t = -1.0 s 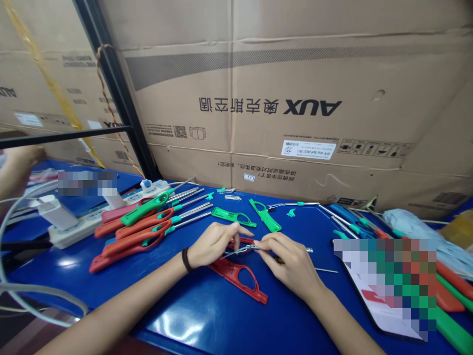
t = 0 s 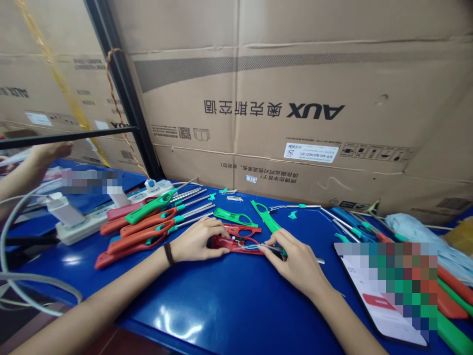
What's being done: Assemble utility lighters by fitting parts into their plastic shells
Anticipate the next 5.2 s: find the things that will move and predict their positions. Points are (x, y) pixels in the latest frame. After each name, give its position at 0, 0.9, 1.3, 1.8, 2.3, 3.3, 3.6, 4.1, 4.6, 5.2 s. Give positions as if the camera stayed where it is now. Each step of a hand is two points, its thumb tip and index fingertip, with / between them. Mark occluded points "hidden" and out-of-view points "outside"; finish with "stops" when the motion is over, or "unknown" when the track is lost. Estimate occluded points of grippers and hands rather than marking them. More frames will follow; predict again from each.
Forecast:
red lighter shell half, open side up: (238, 246) (236, 248) (231, 248) (231, 248) (231, 248) (232, 249) (235, 250) (235, 251) (228, 243) (226, 241)
metal nozzle tube with wires: (288, 254) (287, 252) (284, 255) (283, 255) (284, 255) (285, 258) (284, 259) (283, 254) (278, 258) (272, 263)
left hand: (228, 251)/(229, 242) (229, 257)/(235, 242) (225, 256)/(233, 240) (225, 257)/(236, 239) (225, 258)/(237, 242) (226, 257)/(238, 246) (234, 261)/(245, 254) (234, 262)/(240, 259) (219, 252)/(228, 252) (216, 248)/(223, 248)
right hand: (263, 246)/(269, 249) (265, 245)/(270, 251) (261, 247)/(266, 253) (261, 247)/(264, 252) (262, 249)/(266, 254) (262, 249)/(267, 256) (260, 251)/(266, 258) (262, 251)/(259, 252) (263, 256)/(257, 255) (257, 257)/(253, 259)

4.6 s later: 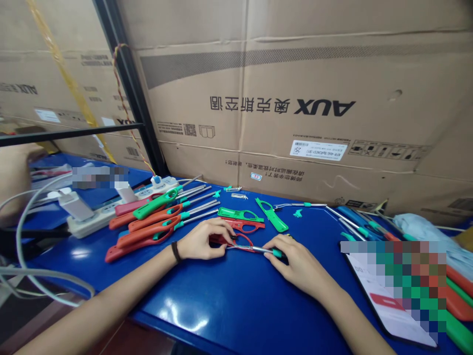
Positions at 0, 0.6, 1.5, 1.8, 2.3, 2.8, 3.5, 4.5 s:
red lighter shell half, open side up: (234, 240) (232, 237) (232, 237) (232, 237) (239, 252) (243, 258) (251, 256) (254, 257)
metal nozzle tube with wires: (284, 255) (277, 260) (276, 256) (273, 256) (291, 267) (305, 274) (312, 278) (315, 276)
small clear gas tank with valve: hidden hidden hidden hidden hidden hidden (233, 216) (248, 240)
left hand: (225, 248)/(234, 249) (222, 244)/(228, 244) (225, 246)/(232, 244) (225, 245)/(232, 243) (235, 259)/(246, 255) (247, 272)/(253, 261) (247, 221)/(247, 221) (251, 245)/(256, 244)
right hand: (269, 253)/(263, 252) (262, 254)/(259, 256) (266, 250)/(262, 254) (267, 253)/(254, 248) (258, 262)/(253, 253) (254, 266)/(252, 267) (265, 266)/(264, 267) (269, 262)/(265, 265)

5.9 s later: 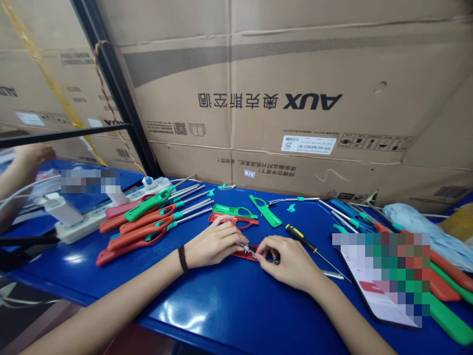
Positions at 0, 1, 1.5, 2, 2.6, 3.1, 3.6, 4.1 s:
right hand: (262, 256)/(259, 259) (262, 255)/(259, 259) (262, 255)/(259, 259) (260, 257)/(258, 259) (260, 254)/(257, 258) (259, 253)/(258, 259) (259, 253)/(258, 259) (258, 245)/(258, 251)

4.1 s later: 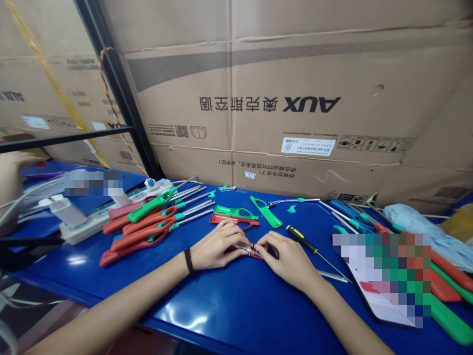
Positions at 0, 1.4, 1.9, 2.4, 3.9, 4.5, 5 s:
metal nozzle tube with wires: (309, 269) (292, 264) (291, 264) (295, 264) stops
right hand: (259, 245)/(258, 252) (262, 256)/(260, 256) (259, 257)/(261, 259) (261, 257)/(261, 258) (265, 256)/(259, 259) (269, 258)/(262, 259) (269, 258)/(264, 260)

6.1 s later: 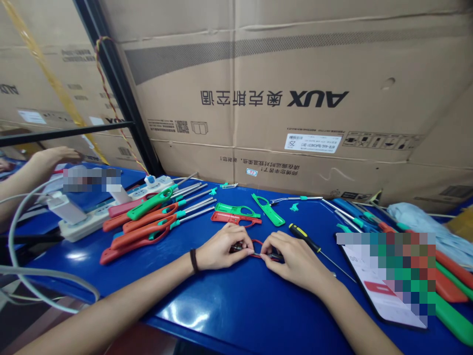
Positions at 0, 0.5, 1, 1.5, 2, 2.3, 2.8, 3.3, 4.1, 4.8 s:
small teal plastic trigger: (225, 185) (225, 185) (225, 185) (225, 185) (225, 185) (227, 186) (263, 238) (258, 234) (258, 243) (258, 245)
red utility lighter: (143, 242) (143, 242) (143, 242) (137, 243) (136, 246) (135, 247) (144, 250) stops
left hand: (253, 252)/(252, 253) (251, 258)/(251, 260) (250, 257)/(254, 255) (220, 197)/(218, 190) (224, 191)/(218, 188) (227, 187)/(225, 189) (256, 241)/(260, 238) (253, 236)/(259, 232) (256, 258)/(253, 245) (256, 256)/(254, 254)
right hand: (267, 255)/(265, 257) (271, 257)/(266, 264) (264, 248)/(264, 252) (270, 233)/(275, 244) (267, 237)/(273, 249) (268, 236)/(274, 250) (267, 238)/(259, 233) (265, 239)/(258, 233) (268, 244)/(266, 248) (268, 250)/(268, 254)

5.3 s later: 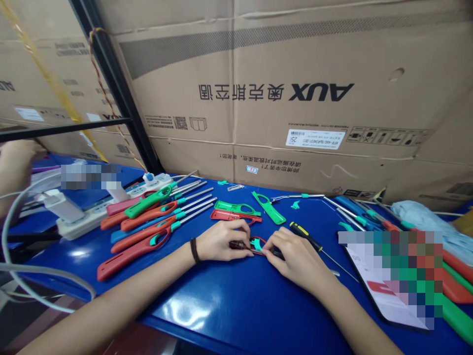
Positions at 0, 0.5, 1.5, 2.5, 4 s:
small teal plastic trigger: (256, 244) (258, 245) (256, 246) (260, 250) (261, 253)
left hand: (253, 256)/(251, 252) (251, 254)/(249, 253) (252, 256)/(253, 249) (257, 260)/(263, 249) (255, 257)/(257, 256)
right hand: (269, 250)/(268, 256) (271, 248)/(270, 255) (271, 251)/(264, 256) (283, 232)/(272, 235) (268, 254)/(267, 256)

